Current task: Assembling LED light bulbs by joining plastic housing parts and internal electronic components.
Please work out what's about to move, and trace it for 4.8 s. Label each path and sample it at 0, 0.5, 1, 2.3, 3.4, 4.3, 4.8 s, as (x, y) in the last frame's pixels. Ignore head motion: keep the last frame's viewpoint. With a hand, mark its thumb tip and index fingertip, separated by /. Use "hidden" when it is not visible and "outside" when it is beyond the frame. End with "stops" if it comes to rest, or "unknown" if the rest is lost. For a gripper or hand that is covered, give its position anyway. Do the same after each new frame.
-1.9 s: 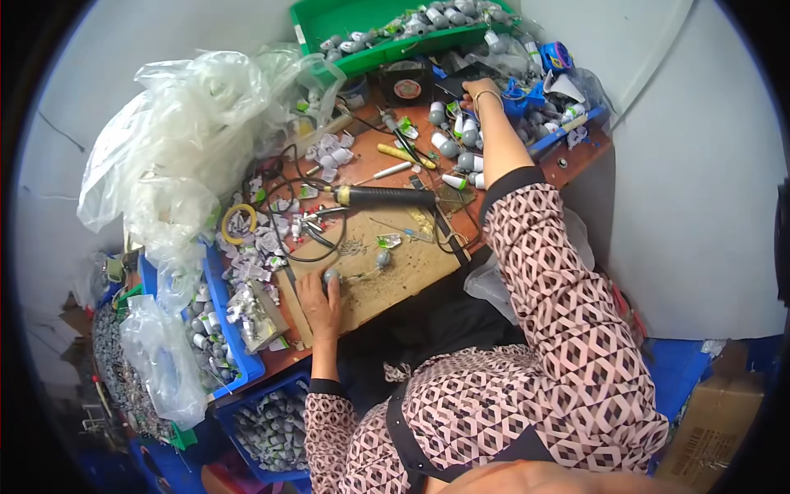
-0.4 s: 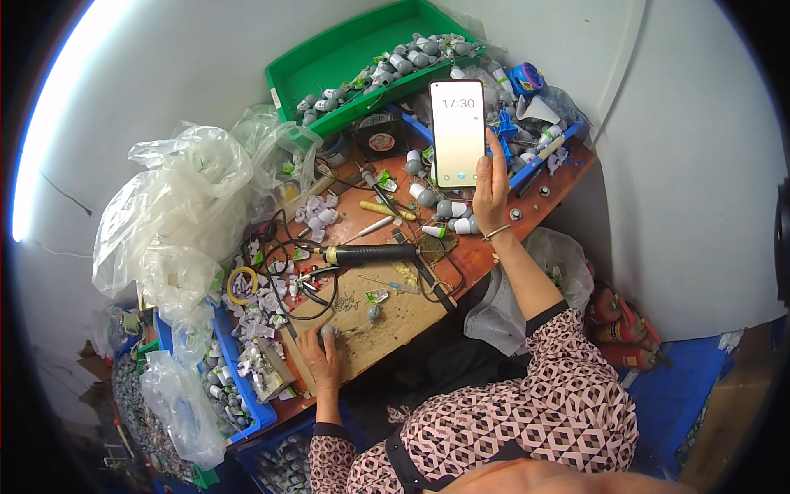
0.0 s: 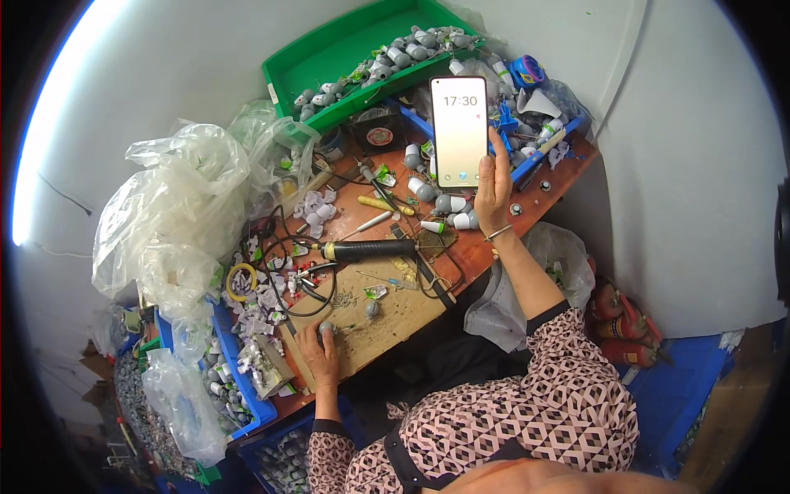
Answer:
smartphone: (460, 131) (462, 136) (461, 140) (348, 325) stops
left hand: (325, 330)/(319, 324) (328, 332)/(320, 326) (326, 331)/(319, 325) (307, 334)/(339, 297) stops
right hand: (487, 158)/(489, 131) (489, 162)/(491, 134) (487, 164)/(490, 137) (372, 342)/(362, 303) (382, 327)/(366, 310) (385, 337)/(372, 327) (384, 335)/(373, 314)

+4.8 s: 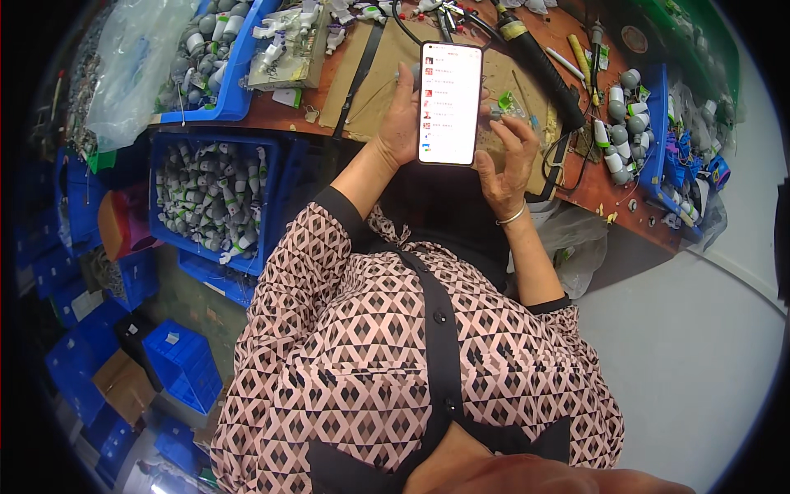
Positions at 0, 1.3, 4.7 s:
right hand: (476, 150)/(494, 123) (471, 153)/(481, 132) unknown

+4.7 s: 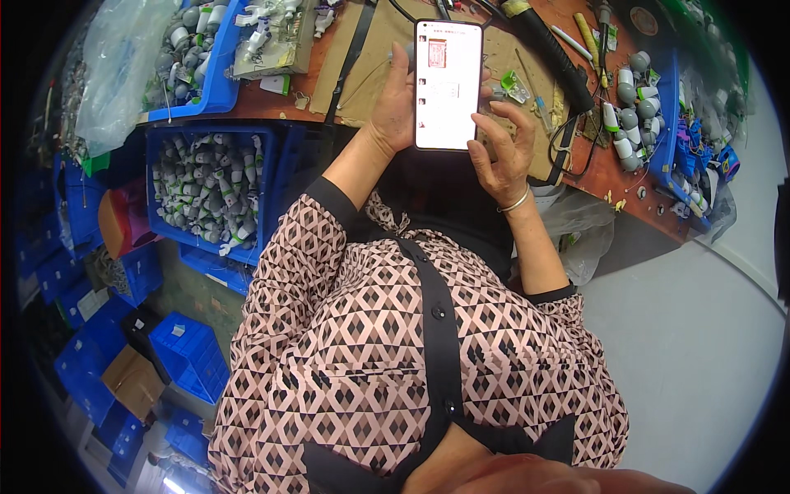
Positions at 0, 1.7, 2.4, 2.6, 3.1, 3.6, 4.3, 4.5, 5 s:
smartphone: (448, 85) (667, 85) hidden hidden hidden hidden hidden hidden hidden
gray ball assembly with wires and green tab: hidden (454, 77) (454, 77) (454, 77) (454, 77) (454, 77) (454, 77) (443, 82) (438, 46)
left hand: (389, 43)/(469, 52) (433, 11)/(462, 11) (317, 41)/(323, 29) (266, 55)/(272, 43) (274, 60)/(280, 50) (358, 31)/(363, 24) (379, 52)/(382, 45) (392, 64)/(390, 51) (402, 50)/(400, 20)

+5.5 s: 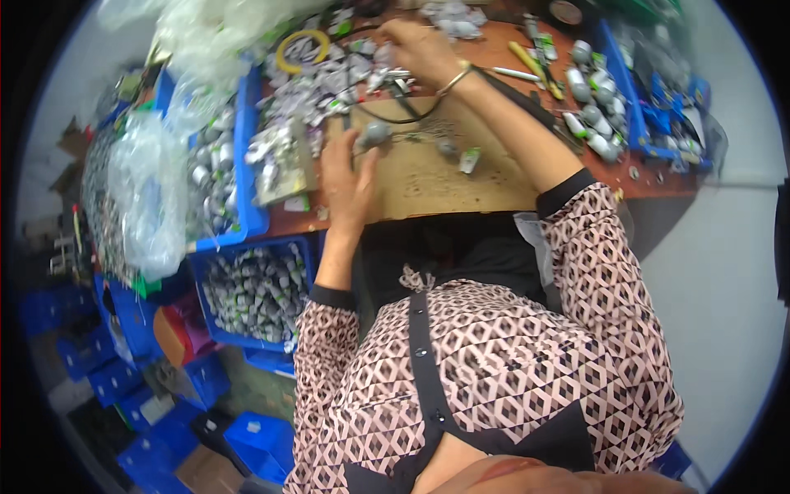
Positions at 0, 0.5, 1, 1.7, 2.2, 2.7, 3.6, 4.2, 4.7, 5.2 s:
white plastic housing shell: (384, 53) (407, 160) (407, 164) (413, 172) (419, 183) (419, 183) (421, 184) stops
small red plastic button: hidden hidden hidden (433, 158) (422, 183) (418, 184) (420, 187) (421, 186) stops
left hand: (374, 148)/(358, 129) (398, 164)/(400, 155) (409, 184)/(414, 159) (416, 180)/(405, 160) (427, 189)/(416, 168) (425, 189)/(416, 169) (425, 191)/(417, 172) (426, 191)/(417, 172) (429, 191)/(419, 171) (407, 156)/(392, 130)
right hand: (392, 51)/(385, 38) (408, 162)/(404, 150) (428, 88)/(424, 83) (439, 157)/(441, 147) (435, 178)/(437, 167) (446, 179)/(431, 172) (459, 184)/(434, 180) (462, 185)/(433, 178) (459, 182)/(437, 175) (445, 127)/(446, 117)

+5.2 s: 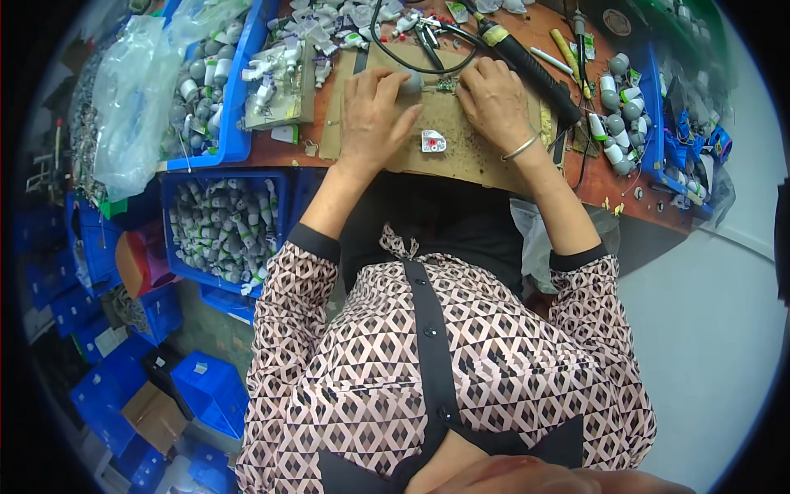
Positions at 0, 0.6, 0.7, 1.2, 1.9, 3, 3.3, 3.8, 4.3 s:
gray ball assembly with wires and green tab: (441, 85) (448, 109) (449, 124) (437, 200) (434, 209) (422, 157) (420, 157) (419, 156) (413, 186)
white plastic housing shell: (433, 141) (433, 141) (433, 141) (433, 141) (433, 141) (426, 140) (425, 140) (425, 141) (406, 171)
left hand: (416, 108)/(408, 77) (413, 108)/(425, 98) (411, 118)/(428, 116) (425, 193)/(429, 188) (427, 199)/(433, 198) (423, 142)/(418, 147) (422, 142)/(417, 148) (419, 145)/(415, 143) (409, 172)/(412, 162)
right hand: (462, 90)/(466, 80) (474, 116)/(475, 101) (474, 127)/(476, 112) (454, 183)/(451, 199) (443, 192)/(446, 204) (436, 138)/(446, 135) (431, 137)/(447, 133) (428, 135)/(437, 124) (421, 182)/(424, 162)

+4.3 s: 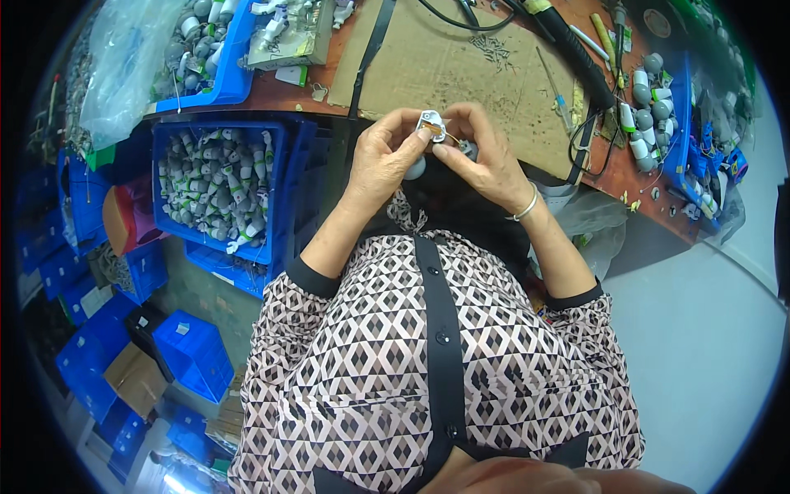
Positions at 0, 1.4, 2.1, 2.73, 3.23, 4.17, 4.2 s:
gray ball assembly with wires and green tab: (437, 143) (437, 143) (442, 152) (441, 158) (439, 160) (437, 169) (437, 169)
white plastic housing shell: (432, 126) (420, 132) (432, 149) (429, 153) (428, 155) (425, 165) (425, 166)
left hand: (430, 130)/(434, 120) (423, 138)/(421, 131) (433, 155)/(434, 146) (429, 156)/(432, 144) (429, 160)/(433, 145) (426, 170)/(428, 163) (425, 170)/(427, 162)
right hand: (443, 142)/(448, 121) (462, 162)/(454, 138) (458, 157)/(460, 134) (451, 153)/(466, 136) (450, 158)/(461, 153) (443, 173)/(453, 156) (442, 174)/(452, 156)

